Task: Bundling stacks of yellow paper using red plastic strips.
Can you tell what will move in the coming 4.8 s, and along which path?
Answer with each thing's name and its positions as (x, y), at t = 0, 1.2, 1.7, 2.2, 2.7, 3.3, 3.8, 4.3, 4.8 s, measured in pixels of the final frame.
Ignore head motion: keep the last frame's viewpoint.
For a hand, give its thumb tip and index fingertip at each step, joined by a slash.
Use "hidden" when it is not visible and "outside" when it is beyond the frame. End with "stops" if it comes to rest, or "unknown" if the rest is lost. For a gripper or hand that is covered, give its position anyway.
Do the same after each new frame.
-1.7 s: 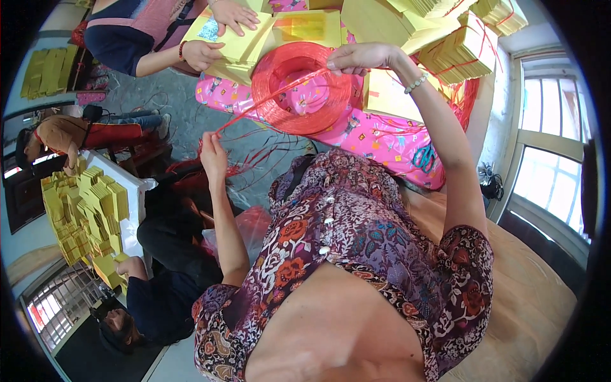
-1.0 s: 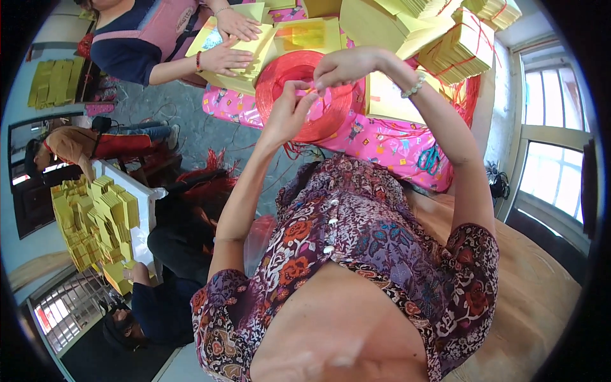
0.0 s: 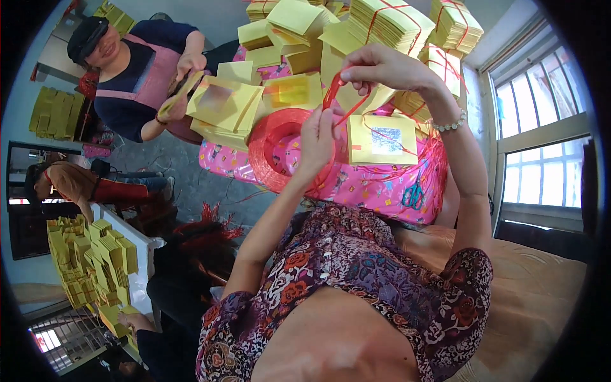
bunch of red plastic strips: (329, 100) (299, 142) (236, 157) (222, 175) (263, 175) (269, 161) (265, 164) (274, 142) (287, 145)
left hand: (330, 110)/(342, 114) (304, 121)/(308, 138) (173, 128)/(180, 135) (160, 162)/(166, 171) (218, 212)/(222, 211) (256, 165)/(264, 169) (226, 206)/(232, 213) (277, 140)/(280, 144) (253, 167)/(252, 173)
right hand: (342, 74)/(346, 85) (351, 83)/(343, 75) (273, 156)/(268, 159) (262, 175)/(273, 184) (289, 140)/(302, 140) (275, 157)/(287, 159) (296, 126)/(312, 127) (270, 148)/(282, 146) (322, 124)/(334, 130)

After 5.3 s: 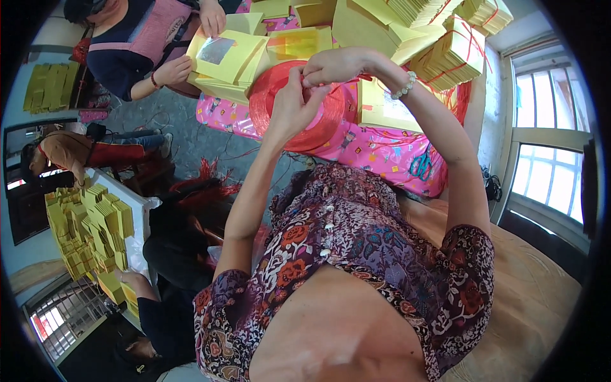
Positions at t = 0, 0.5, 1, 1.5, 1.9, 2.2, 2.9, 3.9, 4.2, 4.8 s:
bunch of red plastic strips: (306, 88) (336, 59) (361, 77) (345, 72) (350, 70) (355, 74) (330, 104) (319, 108) (315, 91) (328, 102)
left hand: (327, 87)/(307, 76) (339, 67)/(341, 65) (365, 84)/(379, 91) (344, 84)/(354, 97) (346, 90)/(355, 102) (348, 94)/(355, 109) (325, 104)/(333, 117) (307, 108)/(300, 111) (302, 97)/(296, 113) (288, 101)/(284, 107)
right hand: (305, 84)/(320, 89) (350, 45)/(355, 57) (360, 49)/(359, 54) (371, 54)/(362, 50) (375, 57)/(374, 56) (379, 57)/(374, 50) (339, 106)/(340, 100) (343, 108)/(340, 84) (337, 87)/(337, 81) (391, 83)/(395, 66)

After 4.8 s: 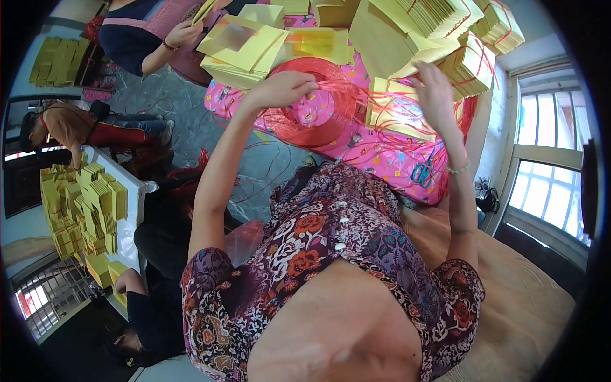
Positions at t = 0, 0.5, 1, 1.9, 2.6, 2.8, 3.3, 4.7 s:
bunch of red plastic strips: (353, 94) (352, 74) (357, 92) (326, 95) (331, 92) (336, 91) (365, 78) (314, 131)
left hand: (316, 87)/(310, 94) (322, 87)/(313, 97) (310, 96)/(303, 100) (315, 73)/(315, 82) (308, 89)/(305, 98) (310, 96)/(305, 107) (307, 90)/(314, 84) (221, 165)/(220, 168)
right hand: (412, 85)/(417, 69) (390, 69)/(390, 71) (429, 90)/(431, 85) (335, 89)/(327, 97) (343, 99)/(348, 112) (351, 93)/(358, 102) (366, 84)/(363, 90) (386, 97)/(398, 105)

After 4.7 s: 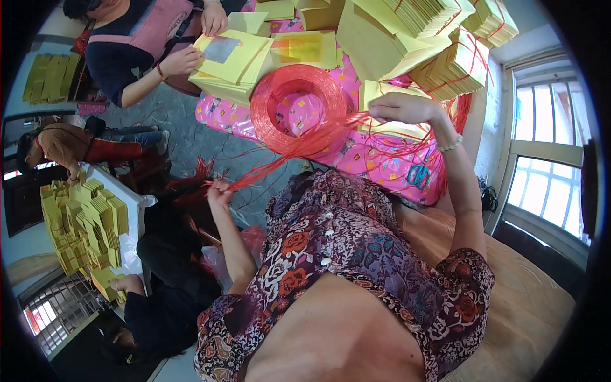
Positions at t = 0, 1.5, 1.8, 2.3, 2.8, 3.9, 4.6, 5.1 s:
bunch of red plastic strips: (301, 145) (261, 134) (281, 125) (291, 117) (304, 114) (333, 69) (337, 94) (358, 102)
left hand: (214, 179)/(214, 182) (223, 161)/(216, 149) (297, 128)/(292, 107) (250, 134)/(251, 131) (323, 122)/(308, 103) (339, 78)/(345, 65) (335, 81)/(341, 105) (306, 133)/(302, 144)
right hand: (370, 112)/(383, 119) (301, 112)/(314, 113) (280, 127)/(292, 127) (335, 107)/(349, 116) (304, 117)/(312, 116) (338, 39)/(322, 32) (338, 66)/(330, 92) (495, 43)/(489, 42)

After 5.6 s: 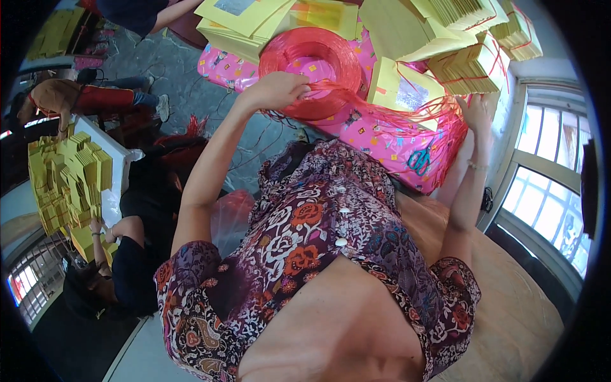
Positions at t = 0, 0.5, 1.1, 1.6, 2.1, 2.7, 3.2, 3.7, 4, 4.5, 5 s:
bunch of red plastic strips: (382, 111) (346, 77) (358, 65) (356, 74) (340, 83) (417, 76) (381, 131) (304, 124) (302, 135) (344, 63) (373, 35)
left hand: (307, 91)/(301, 91) (343, 78)/(336, 73) (278, 61)/(278, 60) (262, 65)/(264, 65) (318, 62)/(329, 68) (332, 67)/(334, 63) (330, 50)/(333, 54) (340, 53)/(339, 76) (350, 82)/(345, 101) (355, 63)/(360, 70) (376, 42)/(375, 32)
right hand: (461, 94)/(472, 94) (351, 85)/(359, 81) (421, 81)/(420, 86) (440, 90)/(444, 93) (344, 92)/(351, 91) (505, 97)/(496, 110) (483, 135)/(471, 145) (461, 70)/(439, 44) (379, 76)/(366, 32) (392, 38)/(380, 31) (400, 16)/(379, 5)

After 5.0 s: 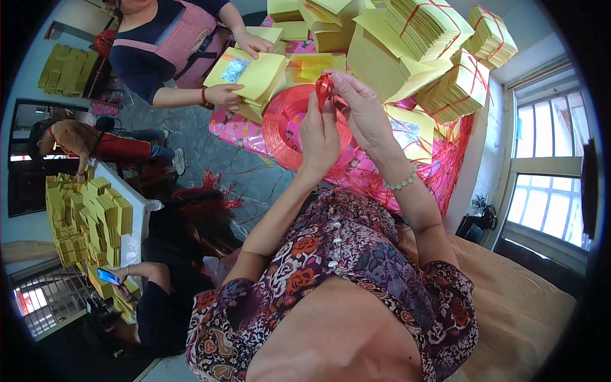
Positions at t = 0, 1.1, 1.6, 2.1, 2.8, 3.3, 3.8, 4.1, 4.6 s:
bunch of red plastic strips: (325, 97) (331, 97) (366, 90) (368, 101) (329, 147) (354, 111) (327, 123) (321, 114) (327, 114)
left hand: (328, 102)/(329, 93) (327, 101)/(335, 101) (359, 108)/(359, 120) (316, 128)/(311, 139) (327, 136)/(325, 147) (303, 136)/(298, 148) (318, 126)/(312, 139) (304, 123)/(298, 116) (259, 114)/(266, 114)
right hand: (338, 78)/(324, 73) (325, 96)/(312, 92) (437, 11)/(421, 30) (524, 53)/(515, 55) (321, 139)/(330, 132) (424, 87)/(424, 91) (334, 122)/(331, 107) (332, 117)/(340, 114) (376, 118)/(378, 115)

